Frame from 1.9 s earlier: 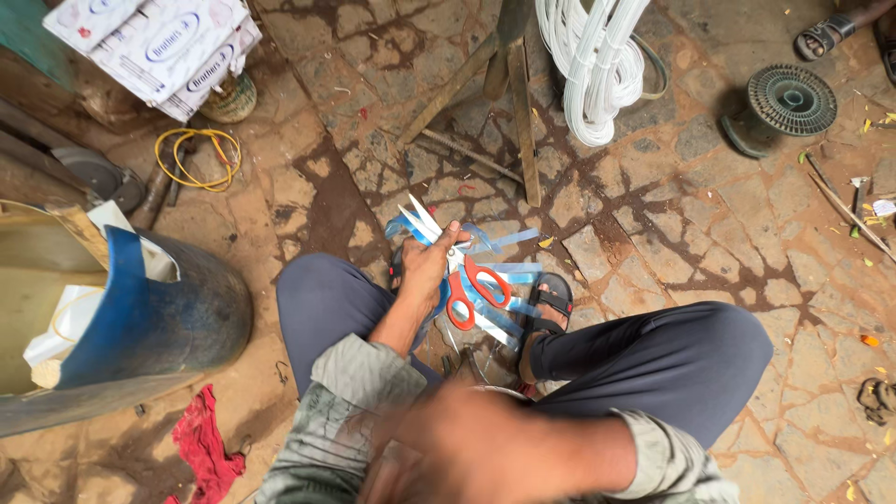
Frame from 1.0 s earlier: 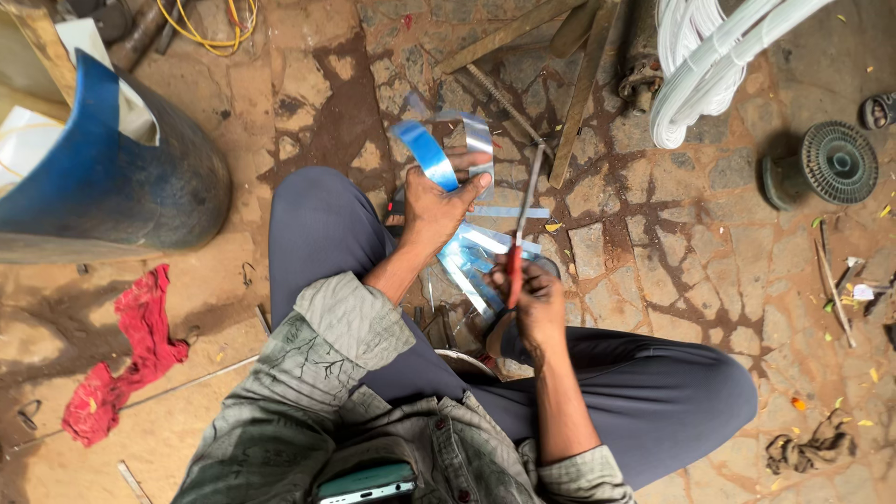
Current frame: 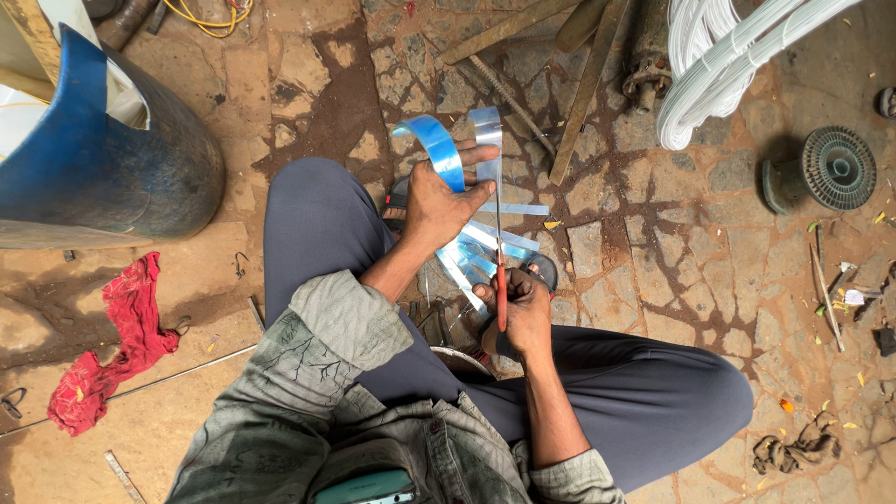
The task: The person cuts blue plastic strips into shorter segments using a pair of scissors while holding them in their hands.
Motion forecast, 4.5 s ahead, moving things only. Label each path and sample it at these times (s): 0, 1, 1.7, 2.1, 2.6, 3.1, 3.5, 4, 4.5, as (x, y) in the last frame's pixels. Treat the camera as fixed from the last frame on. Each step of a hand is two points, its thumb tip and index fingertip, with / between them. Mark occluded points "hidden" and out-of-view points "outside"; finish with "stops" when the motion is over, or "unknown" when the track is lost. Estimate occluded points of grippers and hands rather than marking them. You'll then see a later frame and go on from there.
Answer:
bunch of blue plastic strips: (442, 151) (460, 168) (466, 165) (460, 151) (459, 160) (467, 169) (466, 154) (462, 143) (465, 167)
translucent plastic strip: (487, 144) (506, 170) (511, 163) (506, 164) (505, 177) (514, 162) (509, 170) (500, 204) (507, 188)
left hand: (490, 187)/(491, 153) (507, 199)/(504, 165) (509, 204)/(513, 173) (507, 176)/(508, 153) (506, 189)/(508, 161) (511, 197)/(512, 172) (508, 192)/(510, 165) (505, 178)/(504, 149) (507, 199)/(512, 169)

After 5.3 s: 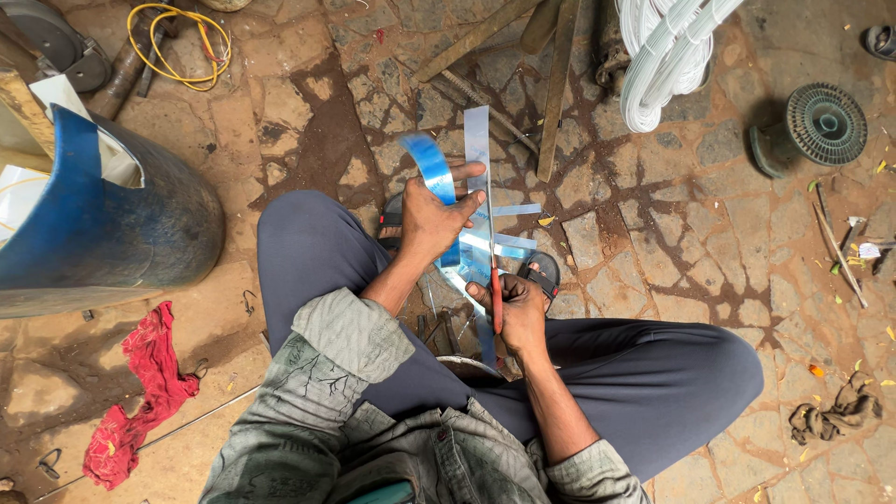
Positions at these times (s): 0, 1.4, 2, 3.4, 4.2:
red-handled scissors: (494, 263) (497, 261) (504, 257) (476, 257) hidden
bunch of blue plastic strips: (435, 171) (442, 178) (447, 189) (305, 171) (298, 168)
translucent plastic strip: (479, 217) (482, 246) (486, 254) hidden hidden
left hand: (482, 196)/(480, 170) (485, 199)/(484, 175) (489, 213)/(490, 191) (327, 156)/(367, 157) (322, 157)/(364, 161)
right hand: (471, 288)/(494, 308) (472, 287)/(493, 306) (481, 281)/(504, 296) (473, 257)/(471, 261) (464, 258)/(466, 265)

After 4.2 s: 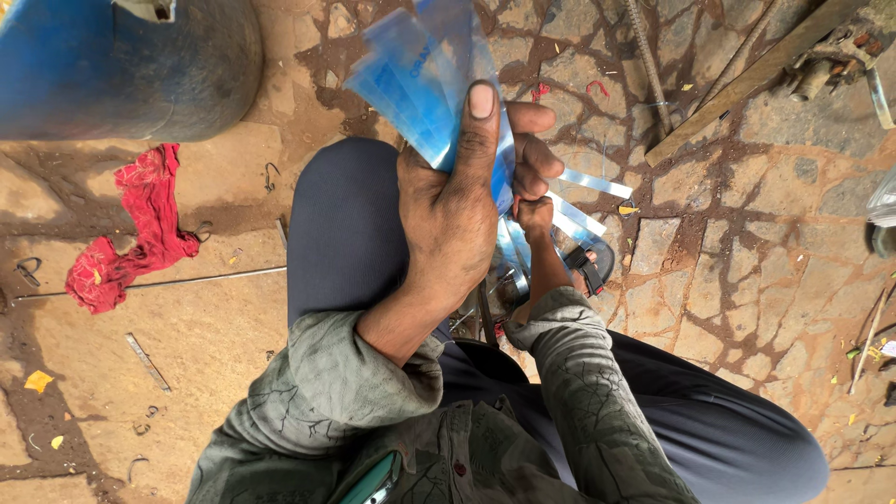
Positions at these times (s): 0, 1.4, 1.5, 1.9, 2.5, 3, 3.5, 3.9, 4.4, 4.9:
red-handled scissors: hidden (525, 169) (548, 170) (729, 179) (674, 300) (570, 303) (566, 309) (571, 307) stops
bunch of blue plastic strips: (424, 101) (457, 112) (471, 117) (571, 137) (580, 204) (563, 166) (563, 177) (567, 180) (568, 183) (580, 206)
translucent plastic strip: hidden hidden hidden (681, 121) (657, 235) (612, 200) (615, 211) (621, 211) (620, 213) (634, 222)
left hand: (479, 110)/(530, 129) (483, 100)/(542, 124) (489, 111)/(561, 127) (623, 209)/(606, 198) (627, 260)/(631, 240) (602, 225)/(625, 182) (604, 236)/(630, 190) (608, 245)/(634, 196) (608, 251)/(633, 204) (610, 275)/(639, 231)
right hand: (516, 193)/(515, 202) (511, 183)/(520, 184) (528, 180)/(534, 185) (656, 186)/(648, 185) (640, 296)/(626, 295) (537, 338)/(537, 323) (527, 335)/(536, 336) (528, 333)/(540, 337) (529, 334)/(541, 349) (536, 324)/(549, 344)

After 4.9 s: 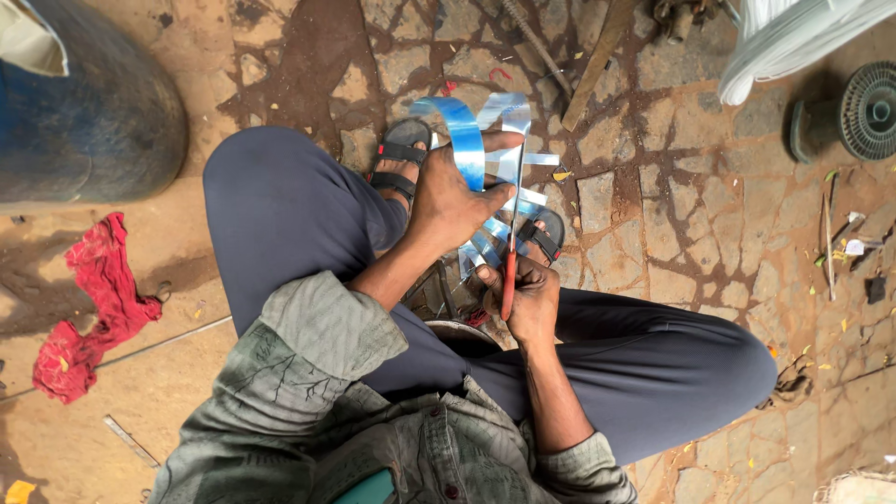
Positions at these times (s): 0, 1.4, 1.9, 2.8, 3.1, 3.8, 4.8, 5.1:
bunch of blue plastic strips: (465, 137) (449, 123) (454, 134) (459, 138) (464, 144) (463, 146) (461, 145) (457, 121)
translucent plastic strip: (512, 136) (498, 135) (502, 144) (509, 149) (512, 157) (512, 156) (510, 153) (507, 143)
left hand: (513, 191)/(518, 142) (497, 165)/(500, 135) (503, 179)/(506, 145) (506, 177)/(511, 147) (511, 184)/(514, 157) (508, 184)/(513, 155) (507, 195)/(513, 162) (506, 161)/(512, 128)

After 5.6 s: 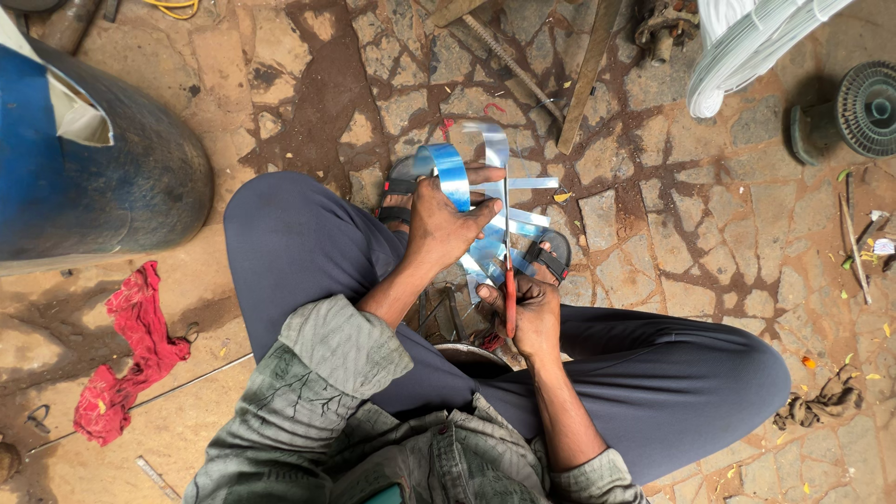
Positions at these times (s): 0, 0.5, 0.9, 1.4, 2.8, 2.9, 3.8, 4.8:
red-handled scissors: (508, 260) (508, 260) (506, 260) (506, 261) (554, 233) (536, 224) (499, 193) (499, 156)
bunch of blue plastic strips: (451, 172) (448, 142) (445, 166) (440, 153) (447, 176) (414, 154) (385, 152) (394, 121)
translucent plastic strip: (497, 168) (497, 156) (493, 177) (493, 193) (497, 188) (506, 175) hidden hidden
left hand: (498, 204)/(499, 175) (494, 171)/(491, 143) (492, 193)/(494, 166) (489, 188)/(491, 162) (493, 195)/(489, 166) (466, 157)/(460, 139) (357, 118)/(398, 112) (443, 132)/(449, 133)
right hand: (482, 290)/(503, 309) (481, 291)/(503, 310) (479, 290)/(501, 308) (480, 291)/(502, 311) (509, 240)/(514, 240) (512, 227)/(514, 227) (493, 198)/(494, 204) (478, 164)/(481, 162)

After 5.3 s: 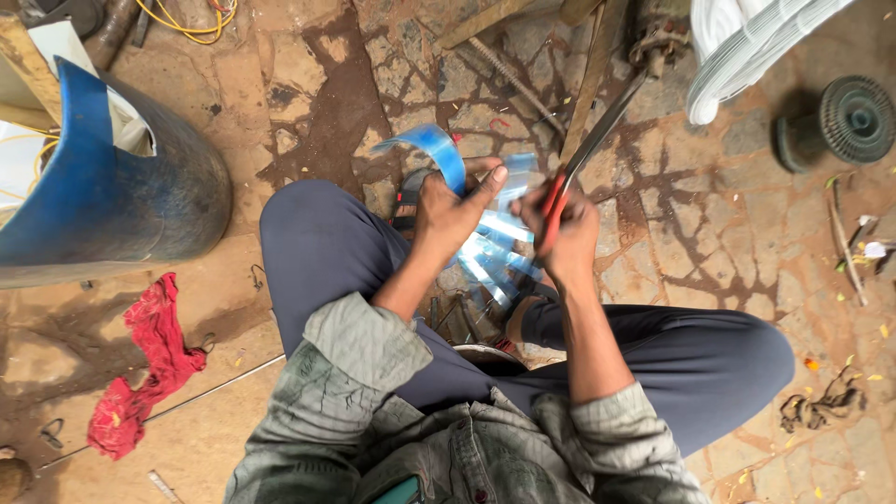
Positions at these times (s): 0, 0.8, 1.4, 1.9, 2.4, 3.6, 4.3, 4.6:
red-handled scissors: (567, 174) (598, 204) (527, 271) (516, 278) stops
bunch of blue plastic strips: (444, 154) (468, 175) (457, 153) (461, 159) (458, 161) (470, 168) (475, 183) (473, 172)
translucent plastic strip: (515, 179) (528, 197) (504, 163) (503, 161) (500, 162) (514, 167) (516, 183) (517, 182)
left hand: (504, 175)/(497, 167) (521, 211)/(517, 193) (507, 197)/(506, 155) (506, 200)/(508, 164) (505, 200)/(506, 163) (516, 211)/(518, 178) stops
right hand: (516, 204)/(526, 200) (558, 214)/(557, 221) (508, 305)/(509, 306) (492, 309)/(503, 312) (491, 310)/(506, 318) (499, 303)/(517, 319) stops

